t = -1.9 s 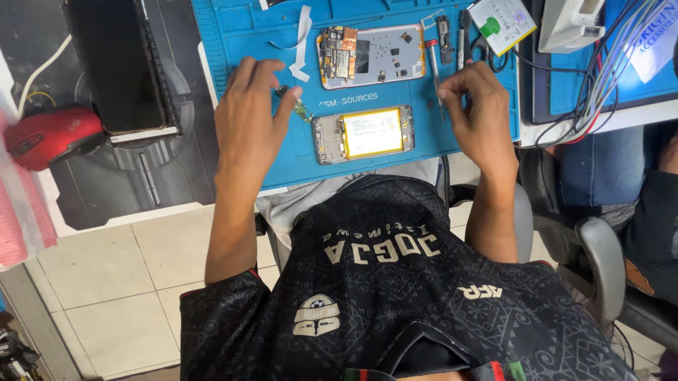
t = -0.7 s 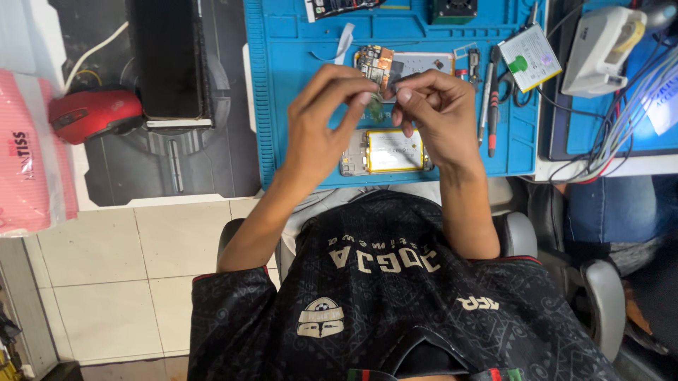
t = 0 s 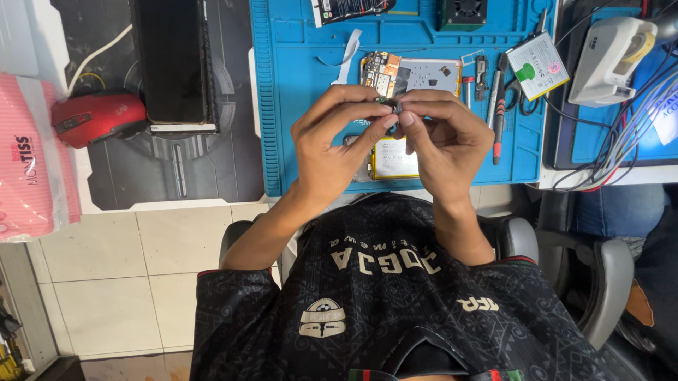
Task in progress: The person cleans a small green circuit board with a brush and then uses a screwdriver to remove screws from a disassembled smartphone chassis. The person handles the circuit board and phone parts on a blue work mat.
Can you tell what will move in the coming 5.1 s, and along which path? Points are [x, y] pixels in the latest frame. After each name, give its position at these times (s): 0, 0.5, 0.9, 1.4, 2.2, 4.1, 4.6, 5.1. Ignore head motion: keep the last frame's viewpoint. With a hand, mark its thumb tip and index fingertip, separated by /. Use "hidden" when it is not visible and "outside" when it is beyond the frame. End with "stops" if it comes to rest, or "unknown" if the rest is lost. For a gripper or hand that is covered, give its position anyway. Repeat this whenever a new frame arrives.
left hand: [393, 121]/[384, 104] [392, 121]/[380, 106] [398, 126]/[392, 98] [396, 125]/[390, 104] [399, 128]/[396, 110] [387, 123]/[383, 107] stops
right hand: [405, 114]/[408, 107] [416, 105]/[421, 99] [413, 110]/[415, 104] [410, 116]/[416, 110] [411, 120]/[416, 114] unknown

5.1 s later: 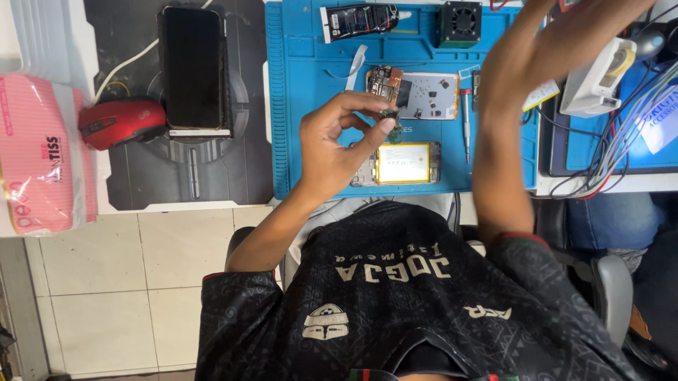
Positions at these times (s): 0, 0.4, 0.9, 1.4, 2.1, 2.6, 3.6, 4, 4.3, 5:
small green circuit board: [392, 123] [400, 129] [403, 130] [402, 140] [400, 133] [397, 130] [393, 121] [398, 125] [397, 129] [401, 132]
left hand: [390, 123]/[384, 108] [396, 130]/[391, 112] [400, 137]/[394, 121] [398, 142]/[398, 126] [395, 135]/[396, 111] [392, 120]/[393, 113] [383, 106]/[384, 89] [391, 118]/[385, 101] [391, 119]/[383, 102] [395, 124]/[391, 112]

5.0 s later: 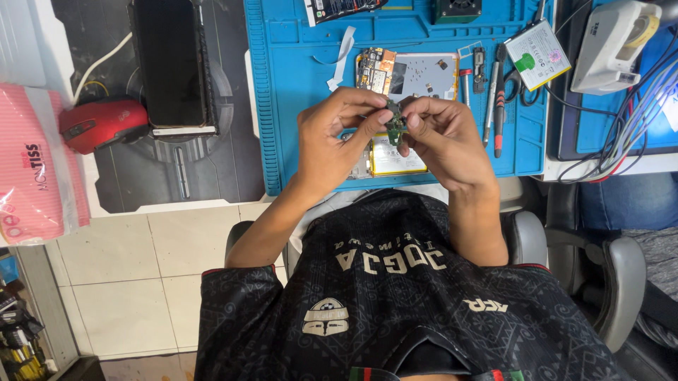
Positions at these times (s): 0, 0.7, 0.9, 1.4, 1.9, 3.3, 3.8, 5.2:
small green circuit board: [394, 123] [391, 115] [391, 116] [392, 118] [393, 117] [400, 122] [410, 121] [424, 149]
left hand: [386, 115]/[382, 101] [386, 114]/[379, 103] [385, 113]/[378, 104] [387, 119]/[380, 112] [388, 116]/[380, 106] [394, 124]/[389, 109] [401, 123]/[400, 106] [411, 140]/[418, 133]
right hand: [412, 117]/[403, 119] [402, 120]/[403, 111] [401, 119]/[401, 108] [398, 127]/[398, 116] [399, 128]/[400, 110] [398, 131]/[407, 120] [408, 131]/[416, 122] [430, 157]/[432, 152]

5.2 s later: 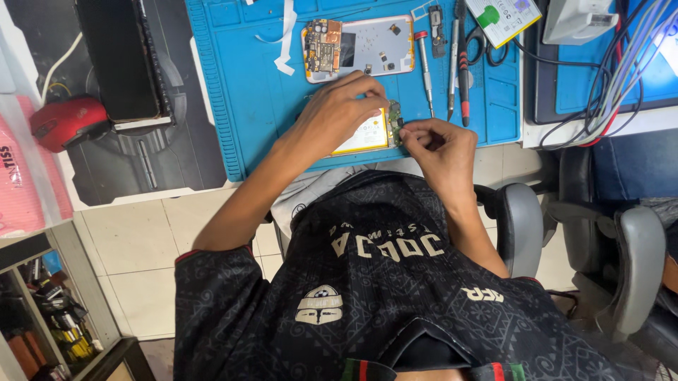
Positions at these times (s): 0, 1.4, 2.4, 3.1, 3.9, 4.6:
left hand: [378, 116]/[385, 108] [363, 122]/[383, 109] [359, 122]/[382, 106] [362, 119]/[381, 108] [382, 127]/[383, 114] [385, 132]/[382, 115]
right hand: [404, 132]/[407, 127] [404, 131]/[405, 128] [400, 132]/[406, 129] [402, 131]/[409, 129] [393, 132]/[398, 105] [399, 134]/[405, 120]

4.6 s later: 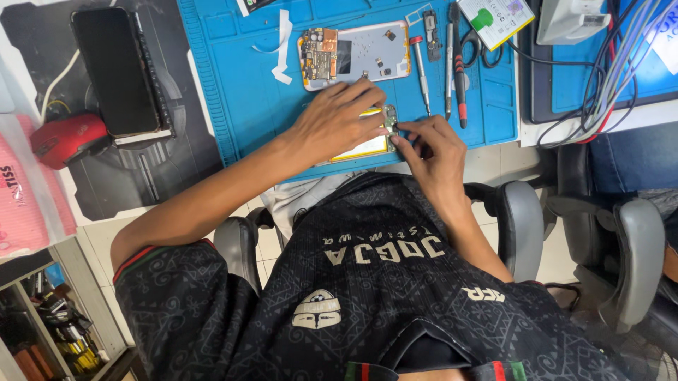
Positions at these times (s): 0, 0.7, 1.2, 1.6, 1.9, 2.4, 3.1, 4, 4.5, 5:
small green circuit board: [390, 125] [394, 132] [392, 132] [393, 131] [394, 131] [394, 128] [392, 127] [404, 130] stops
silver screwdriver with red cap: [422, 75] [422, 75] [422, 75] [422, 75] [422, 75] [422, 75] [422, 75] [428, 77] [435, 80] [437, 77]
left hand: [381, 137]/[377, 121] [381, 130]/[394, 114] [378, 139]/[391, 118] [380, 139]/[391, 117] [381, 137]/[391, 117] [379, 135]/[389, 117] [377, 136]/[391, 120] [333, 172]/[332, 111] [340, 173]/[329, 111] [344, 176]/[337, 110]
right hand: [395, 138]/[400, 124] [393, 145]/[402, 125] [392, 150]/[400, 127] [384, 158]/[398, 127] [381, 158]/[396, 127] [385, 156]/[394, 136] [390, 144]/[400, 134] [435, 94]/[440, 75] [446, 91]/[462, 65] [446, 88]/[459, 70]

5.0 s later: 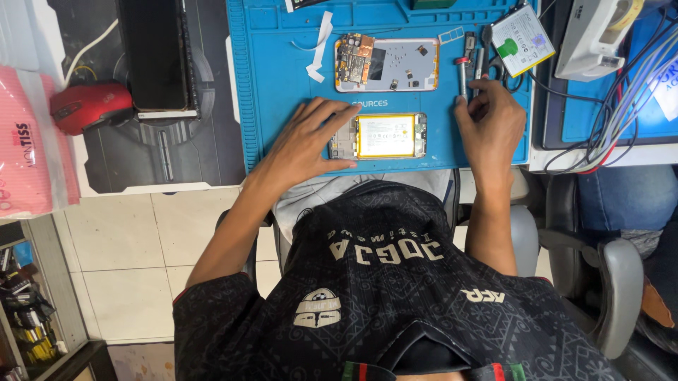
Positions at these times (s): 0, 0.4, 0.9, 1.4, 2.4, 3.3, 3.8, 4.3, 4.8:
phone motherboard with copper shielding: [355, 60] [355, 60] [355, 60] [355, 60] [355, 60] [353, 53] [380, 62] [357, 76] [373, 89]
silver screwdriver with red cap: [463, 83] [456, 67] stops
left hand: [353, 172]/[355, 107] [350, 148]/[348, 119] [350, 144]/[350, 115] [346, 117]/[347, 85] [369, 156]/[365, 113] [344, 80]/[362, 8] [369, 91]/[378, 4] [332, 90]/[364, 60] [356, 102]/[388, 71]
right hand: [459, 100]/[472, 85] [426, 117]/[430, 101] [471, 99]/[474, 89] [413, 102]/[416, 83] [395, 150]/[395, 131] [411, 117]/[413, 99] [393, 68]/[399, 51] [356, 99]/[360, 88] [480, 89]/[498, 75]

